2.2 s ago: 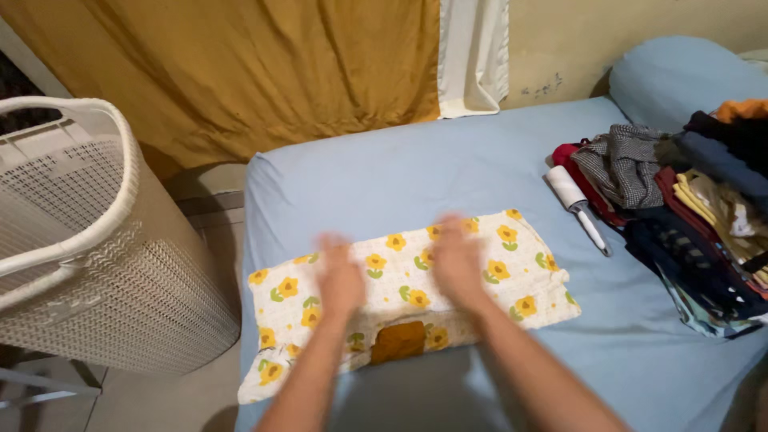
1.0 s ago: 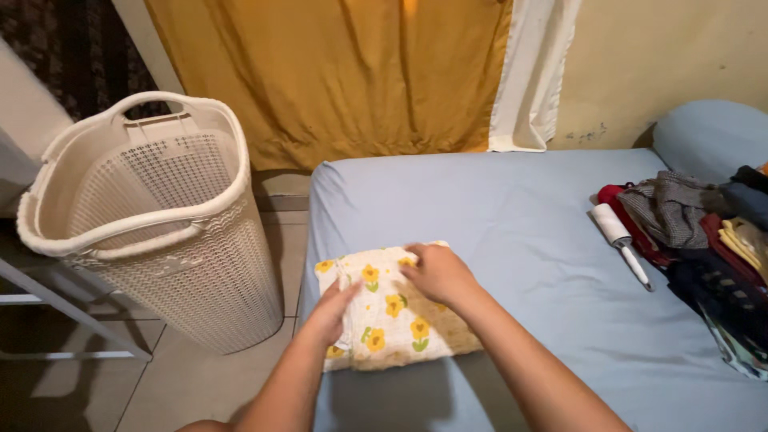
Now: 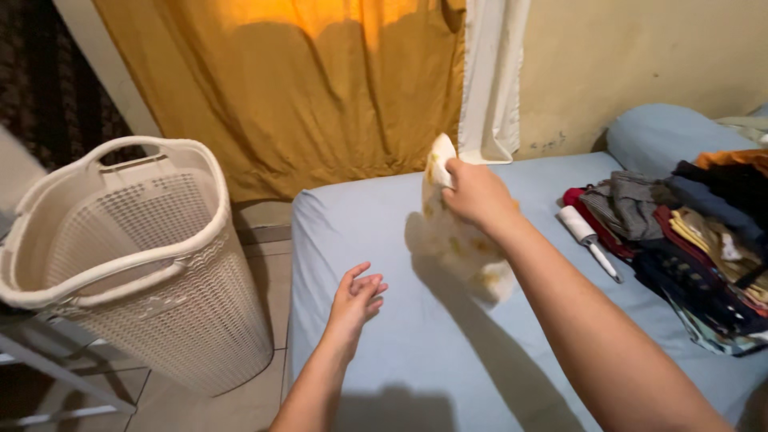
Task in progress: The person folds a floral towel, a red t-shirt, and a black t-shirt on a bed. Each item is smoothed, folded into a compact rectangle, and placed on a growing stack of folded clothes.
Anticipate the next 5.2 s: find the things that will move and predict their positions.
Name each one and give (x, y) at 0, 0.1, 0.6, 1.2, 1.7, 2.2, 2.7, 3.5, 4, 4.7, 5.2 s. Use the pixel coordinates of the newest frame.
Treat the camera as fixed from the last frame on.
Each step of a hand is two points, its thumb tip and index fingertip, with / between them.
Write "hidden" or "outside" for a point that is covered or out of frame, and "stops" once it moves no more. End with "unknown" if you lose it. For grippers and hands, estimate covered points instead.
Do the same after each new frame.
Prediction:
white floral cloth with yellow flowers: (458, 234) (489, 192) (462, 274) (451, 280) (422, 250) (439, 283) (507, 264) (432, 290) (432, 290) (432, 290) (444, 316)
left hand: (375, 281)/(368, 267) (376, 277)/(381, 271) (405, 295)/(387, 287) (413, 287)/(405, 293) (348, 234)/(379, 217) (397, 216)/(470, 187) (349, 150)/(485, 126) (405, 252)/(394, 225) (405, 271)/(398, 247) (384, 284)/(364, 296) (401, 354)/(381, 349)
right hand: (448, 192)/(450, 182) (447, 199)/(443, 183) (408, 284)/(412, 271) (489, 281)/(527, 276) (484, 227)/(465, 220) (525, 199)/(502, 183) (564, 143)/(544, 123) (440, 239)/(441, 214) (436, 266)/(437, 243) (457, 296)/(481, 286) (498, 336)/(507, 327)

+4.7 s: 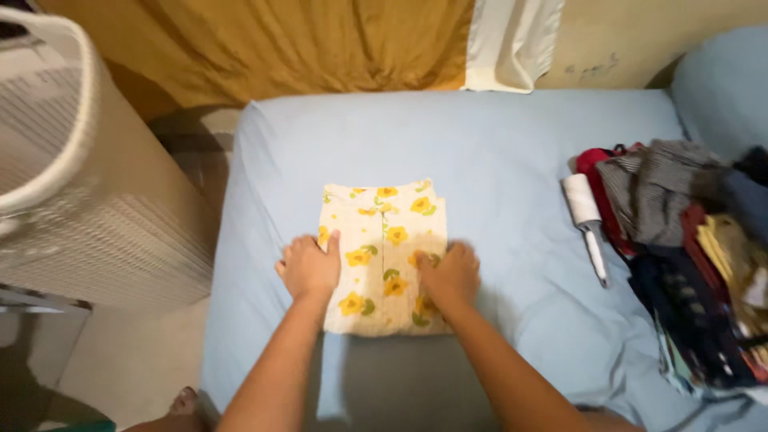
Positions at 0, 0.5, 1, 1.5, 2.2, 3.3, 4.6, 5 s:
white floral cloth with yellow flowers: (382, 258) (390, 283) (390, 274) (390, 274) (390, 274) (390, 274) (395, 292) (578, 345)
left hand: (337, 236)/(317, 244) (339, 315)/(320, 306) (382, 273)/(375, 241) (373, 231)/(365, 202) (343, 290)/(322, 267) (382, 261)/(370, 227) (358, 304)/(360, 297) (468, 232)/(460, 217)
right hand: (419, 257)/(450, 248) (450, 307)/(464, 298) (400, 265)/(407, 234) (411, 221)/(424, 195) (450, 279)/(466, 256) (401, 262)/(407, 231) (449, 307)/(439, 303) (689, 255)/(656, 247)

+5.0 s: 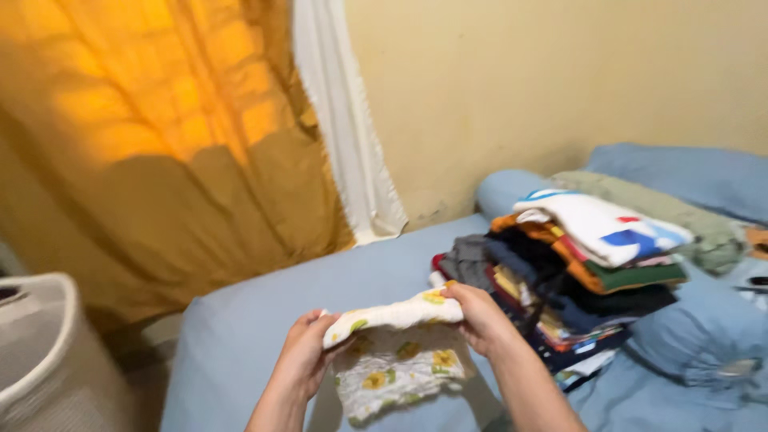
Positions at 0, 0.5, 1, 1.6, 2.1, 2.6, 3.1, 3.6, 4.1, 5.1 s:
white floral cloth with yellow flowers: (394, 348) (555, 138) (589, 214) (510, 209) hidden hidden hidden hidden hidden hidden
red t-shirt with yellow lettering: hidden hidden hidden hidden hidden outside outside outside (93, 424) (4, 384)
black t-shirt with white print: hidden hidden hidden hidden hidden outside outside outside (56, 408) outside
cream plastic laundry basket: (48, 360) (48, 360) (48, 360) (48, 360) (31, 396) (85, 402) outside outside outside (63, 425)
left hand: (333, 316)/(332, 313) (552, 151)/(542, 134) (522, 258)/(526, 249) (213, 332)/(223, 320) outside outside outside outside outside (52, 363)/(59, 376)
right hand: (443, 291)/(432, 293) (638, 126)/(626, 122) (583, 234)/(595, 220) (270, 333)/(269, 327) (20, 398)/(7, 370) outside outside outside outside (179, 388)/(164, 357)

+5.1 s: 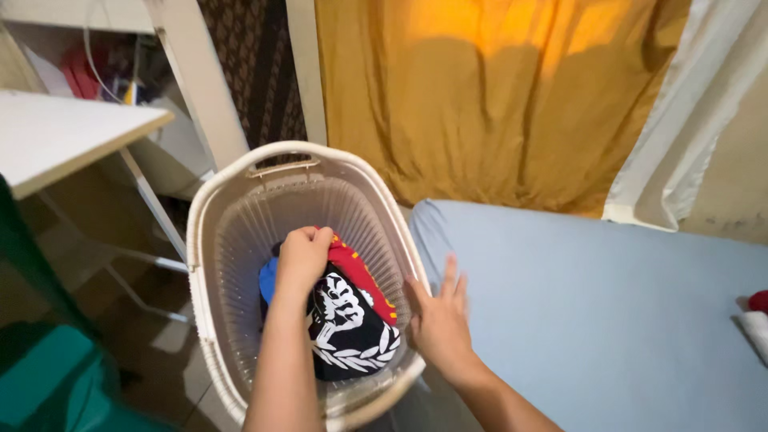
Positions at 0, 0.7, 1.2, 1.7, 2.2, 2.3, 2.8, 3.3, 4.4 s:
red t-shirt with yellow lettering: (354, 274) (309, 263) (341, 280) (476, 325) (474, 363) (491, 397) outside outside outside
black t-shirt with white print: (346, 324) (296, 317) (291, 373) (292, 354) outside hidden outside hidden hidden
cream plastic laundry basket: (310, 282) (291, 276) (280, 287) stops
left hand: (325, 230)/(323, 242) (294, 216)/(294, 226) (291, 247)/(291, 262) (345, 264)/(322, 239) (369, 290)/(390, 275) (374, 308)/(389, 295) (442, 316)/(455, 284) (467, 362)/(482, 310) outside
right hand: (417, 313)/(411, 273) (311, 310)/(317, 320) (422, 243)/(408, 227) (482, 243)/(486, 234) (498, 265)/(496, 252) (501, 274)/(497, 262) (542, 338)/(533, 331) (553, 365)/(542, 362) (621, 417)/(629, 393)

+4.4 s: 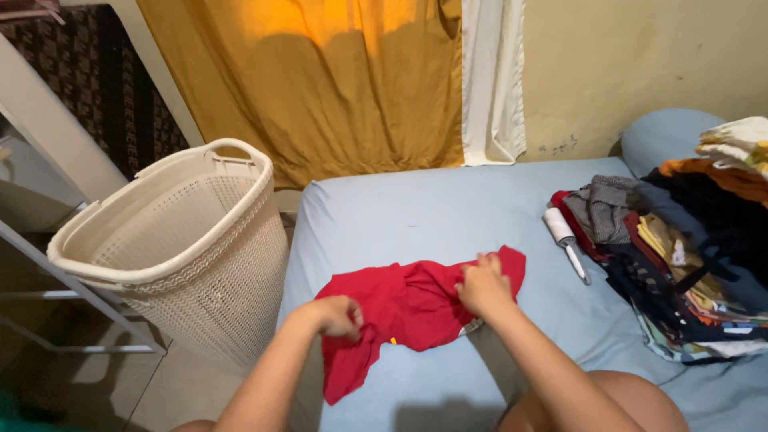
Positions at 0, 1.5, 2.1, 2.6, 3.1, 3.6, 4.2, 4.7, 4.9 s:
red t-shirt with yellow lettering: (410, 306) (392, 254) (415, 151) (416, 258) (418, 259) (416, 261) (413, 256) (419, 258) (418, 261)
left hand: (356, 341)/(357, 328) (310, 205)/(322, 179) (305, 207)/(312, 195) (341, 352)/(335, 352) (326, 320)/(301, 318) (310, 315)/(297, 319) (366, 319)/(353, 295) (359, 315)/(346, 297) (367, 311)/(350, 294)
right hand: (458, 288)/(465, 272) (489, 189)/(478, 190) (523, 193)/(507, 173) (522, 307)/(517, 307) (545, 290)/(557, 295) (538, 286)/(546, 285) (538, 274)/(531, 261) (568, 280)/(567, 276) (566, 303)/(578, 306)

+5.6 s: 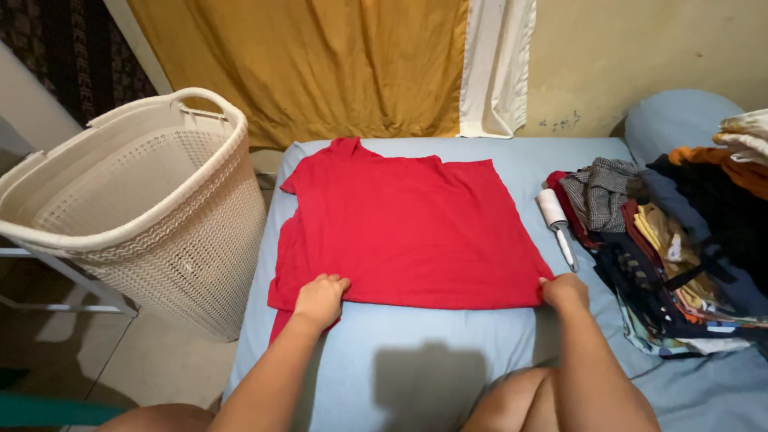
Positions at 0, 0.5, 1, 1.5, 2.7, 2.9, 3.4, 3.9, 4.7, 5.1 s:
left hand: (334, 296)/(344, 288) (356, 293)/(345, 292) (396, 268)/(394, 242) (387, 263)/(386, 240) (381, 277)/(379, 254) (381, 293)/(376, 267) (343, 300)/(339, 302) (290, 312)/(305, 291) (277, 242)/(284, 250) (289, 268)/(277, 267)
right hand: (539, 280)/(556, 286) (551, 281)/(560, 271) (419, 282)/(421, 252) (476, 243)/(499, 224) (506, 264)/(523, 247) (501, 270)/(519, 253) (497, 287)/(503, 276) (505, 327)/(489, 287) (545, 260)/(536, 265) (528, 277)/(539, 260)

